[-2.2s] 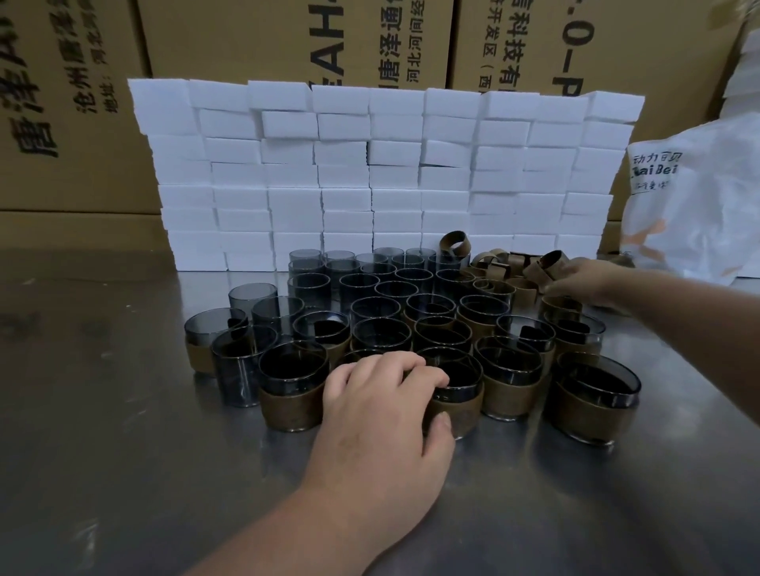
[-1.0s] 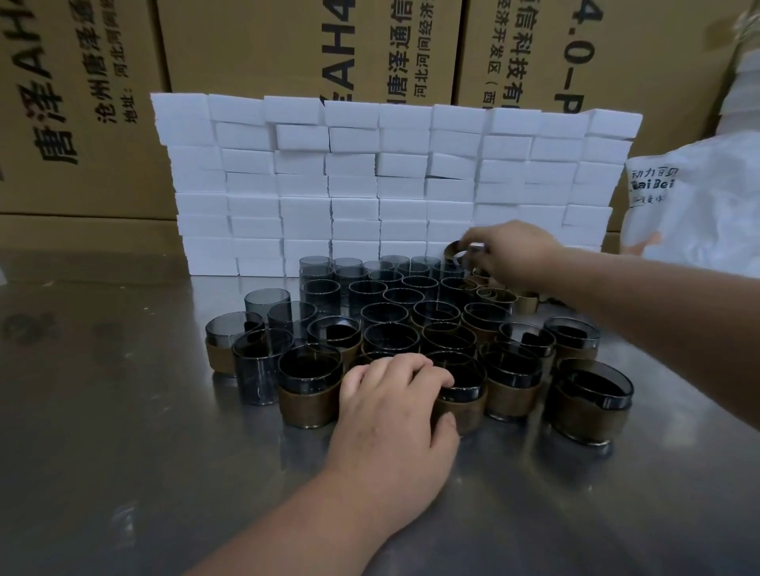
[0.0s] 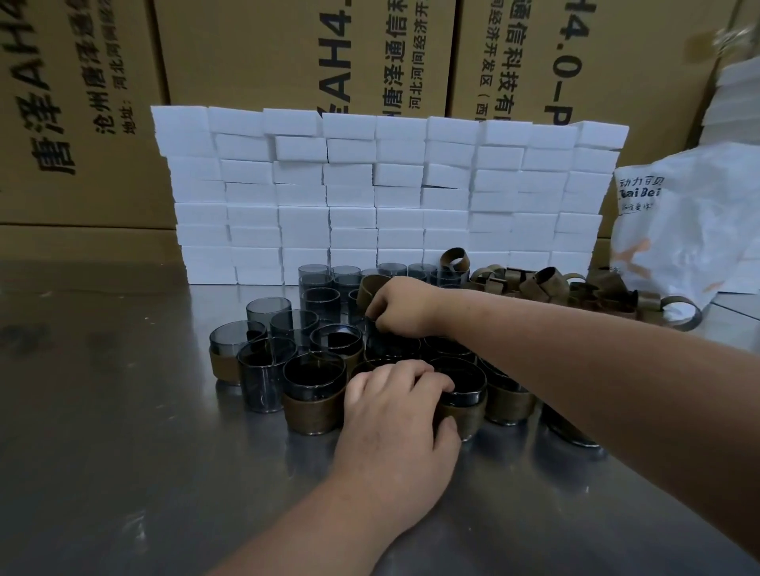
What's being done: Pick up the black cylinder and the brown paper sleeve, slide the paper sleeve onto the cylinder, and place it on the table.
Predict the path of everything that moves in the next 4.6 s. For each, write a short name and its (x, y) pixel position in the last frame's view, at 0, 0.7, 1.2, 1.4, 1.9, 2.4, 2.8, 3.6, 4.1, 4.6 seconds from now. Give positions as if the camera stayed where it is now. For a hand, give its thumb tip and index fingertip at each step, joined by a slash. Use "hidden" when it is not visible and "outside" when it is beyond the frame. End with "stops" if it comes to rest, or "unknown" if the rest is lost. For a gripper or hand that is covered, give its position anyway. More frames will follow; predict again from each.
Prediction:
smoky black glass cylinder: (387, 336) (491, 390) (438, 357) (429, 359) (435, 357) (451, 355) (458, 358) (470, 347) (478, 341) (479, 340)
brown paper sleeve: (373, 293) (502, 304) (522, 346) (512, 367) (487, 408) (475, 405) (486, 390) (459, 364) (461, 358) (465, 353)
left hand: (456, 413)/(461, 376) (500, 418)/(443, 324) (467, 381)/(391, 311) (464, 384)/(381, 302) (440, 379)/(381, 312) (439, 392)/(404, 310) (455, 416)/(407, 308) (438, 382)/(428, 304) (436, 380)/(442, 308) (441, 374)/(446, 309)
right hand: (381, 319)/(366, 322) (498, 340)/(499, 306) (507, 330)/(514, 340) (559, 322)/(496, 368) (468, 393)/(470, 397) (484, 379)/(472, 411) (498, 382)/(443, 366) (453, 409)/(458, 341) (468, 420)/(462, 344) (471, 412)/(467, 338)

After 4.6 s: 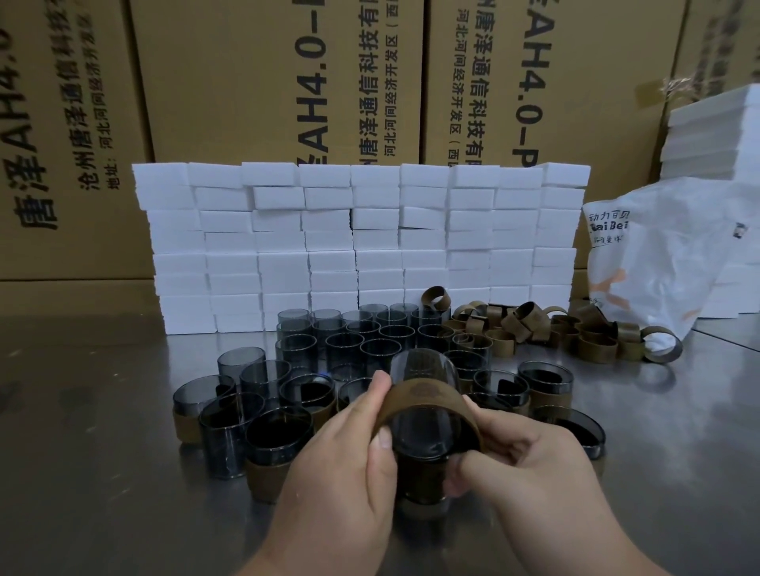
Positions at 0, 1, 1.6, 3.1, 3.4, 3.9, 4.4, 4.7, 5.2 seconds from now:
smoky black glass cylinder: (425, 401) (398, 423) (402, 467) (422, 499) (422, 492) (434, 507) (434, 520) (436, 526) (441, 537)
brown paper sleeve: (427, 407) (408, 436) (407, 470) (420, 474) (422, 481) (439, 521) (441, 530) (444, 530) (445, 537)
left hand: (396, 435)/(404, 362) (375, 439)/(377, 363) (370, 438)/(379, 369) (394, 443)/(400, 382) (387, 432)/(401, 394) (419, 464)/(418, 417) (416, 461)/(415, 442) (416, 460)/(415, 451) (407, 453)/(405, 466)
right hand: (442, 470)/(435, 388) (414, 451)/(417, 390) (417, 490)/(430, 376) (435, 459)/(416, 402) (433, 495)/(426, 408) (417, 518)/(412, 408) (440, 523)/(416, 426) (446, 521)/(420, 436) (439, 532)/(422, 448)

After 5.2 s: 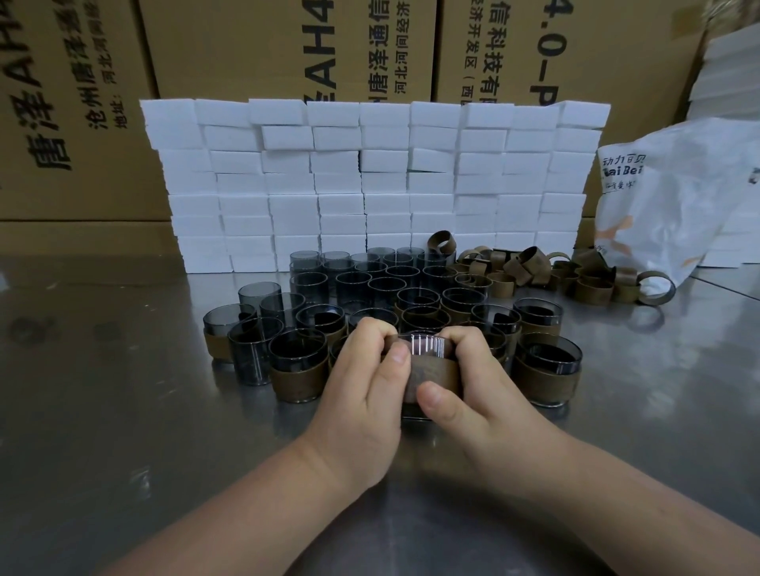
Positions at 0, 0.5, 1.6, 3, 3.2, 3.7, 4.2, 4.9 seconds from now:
smoky black glass cylinder: (425, 374) (424, 377) (399, 372) (347, 281) (355, 303) (365, 303) stops
brown paper sleeve: (429, 376) (427, 377) (399, 376) (339, 291) (351, 312) (362, 312) stops
brown paper sleeve: (593, 290) (593, 290) (593, 290) (593, 290) (593, 290) (593, 290) (593, 290) (567, 291)
left hand: (406, 348)/(405, 364) (402, 345)/(404, 367) (359, 333)/(382, 349) (408, 362)/(396, 319) (408, 363)/(396, 320) (405, 362)/(396, 317) (404, 360)/(397, 313) (405, 356)/(400, 313)
right hand: (428, 394)/(419, 351) (426, 393)/(418, 360) (391, 404)/(392, 329) (353, 284)/(364, 282) (362, 292)/(367, 291) (453, 267)/(455, 285) (582, 295)/(569, 263) (579, 299)/(582, 308)

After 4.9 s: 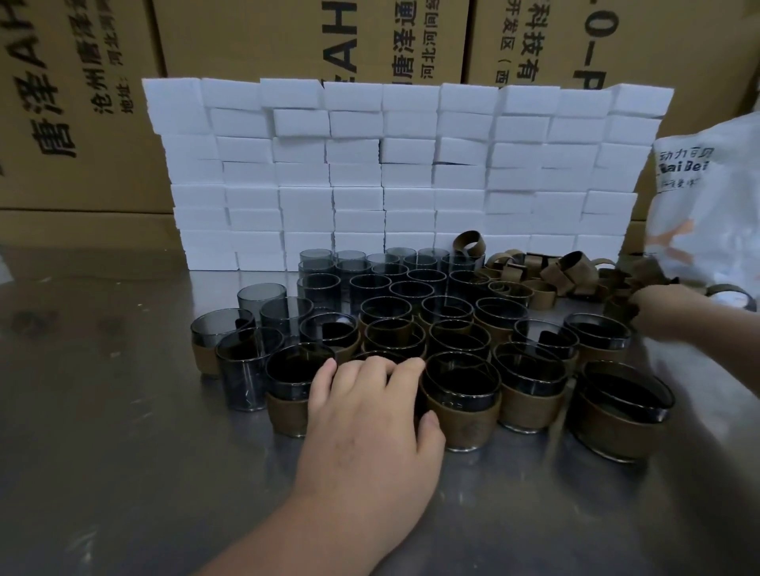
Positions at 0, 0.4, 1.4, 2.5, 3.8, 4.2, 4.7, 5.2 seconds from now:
smoky black glass cylinder: (287, 319) (287, 319) (299, 327) (405, 341) (442, 352) (452, 360) (478, 363) (468, 338)
brown paper sleeve: (626, 305) (601, 258) (268, 282) hidden hidden hidden hidden (537, 475)
left hand: (437, 390)/(429, 330) (432, 392)/(423, 335) (429, 395)/(416, 381) (455, 381)/(368, 294) (445, 399)/(415, 294) (454, 401)/(432, 293) (535, 487)/(496, 310) (449, 396)/(420, 291)
right hand: (636, 314)/(639, 325) (603, 266)/(588, 255) (295, 302)/(288, 304) (507, 341)/(552, 319) (531, 398)/(496, 352) (499, 371)/(504, 336) (502, 379)/(496, 316) (467, 412)/(498, 300)

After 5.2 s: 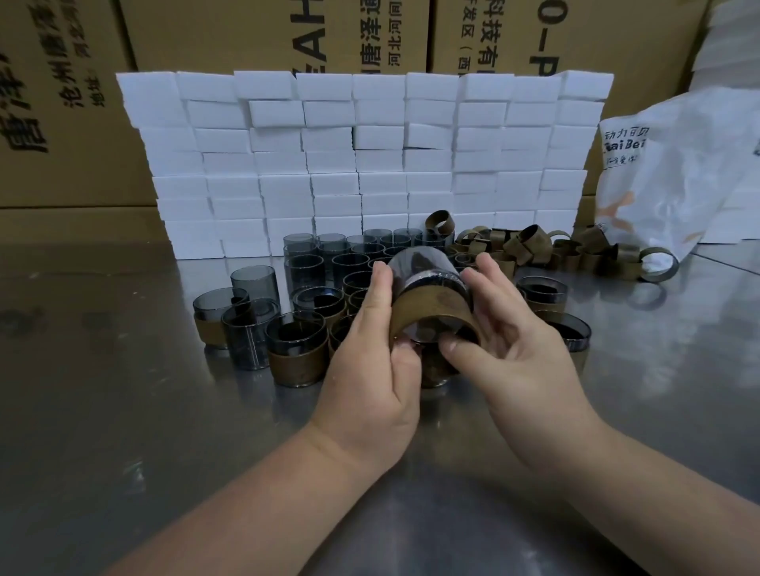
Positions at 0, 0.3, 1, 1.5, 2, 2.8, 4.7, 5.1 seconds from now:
smoky black glass cylinder: (427, 291) (419, 295) (422, 299) (423, 302) (425, 306) (425, 311) (431, 348) (433, 352)
brown paper sleeve: (433, 321) (420, 315) (423, 309) (427, 295) (426, 294) (425, 304) (433, 339) (434, 340)
left hand: (412, 329)/(389, 258) (394, 313)/(378, 259) (396, 307)/(387, 259) (395, 297)/(391, 262) (390, 295)/(403, 261) (382, 283)/(426, 290) unknown
right hand: (429, 347)/(451, 262) (404, 388)/(446, 259) (427, 365)/(451, 264) (440, 356)/(446, 277) (431, 355)/(452, 264) (463, 319)/(444, 276) (443, 356)/(423, 304) (440, 356)/(419, 309)

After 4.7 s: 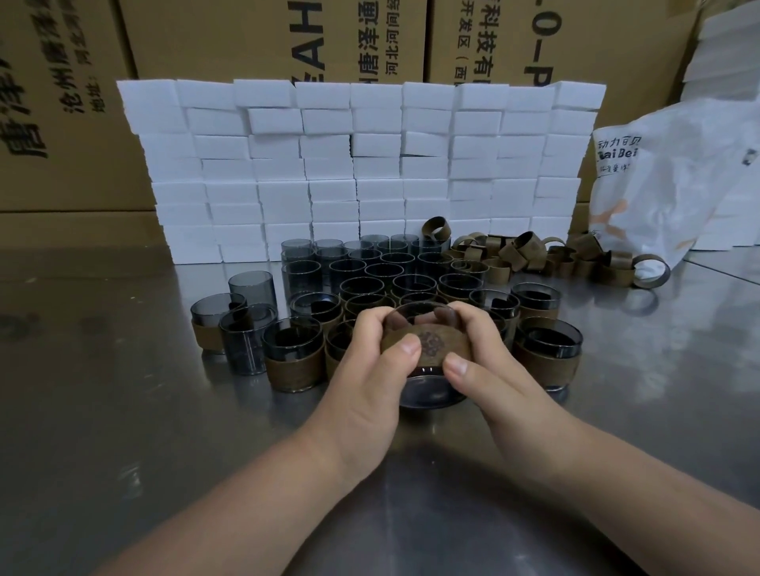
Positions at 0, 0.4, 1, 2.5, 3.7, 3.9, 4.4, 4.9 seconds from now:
smoky black glass cylinder: (425, 354) (426, 358) (423, 362) (415, 354) (307, 276) (313, 279) (321, 290) (321, 290)
brown paper sleeve: (426, 346) (427, 346) (425, 349) (416, 360) (312, 285) (320, 287) (321, 298) (321, 298)
right hand: (436, 362)/(417, 311) (433, 362)/(413, 315) (431, 358)/(415, 320) (415, 366)/(419, 301) (427, 337)/(418, 323) (428, 338)/(418, 326) stops

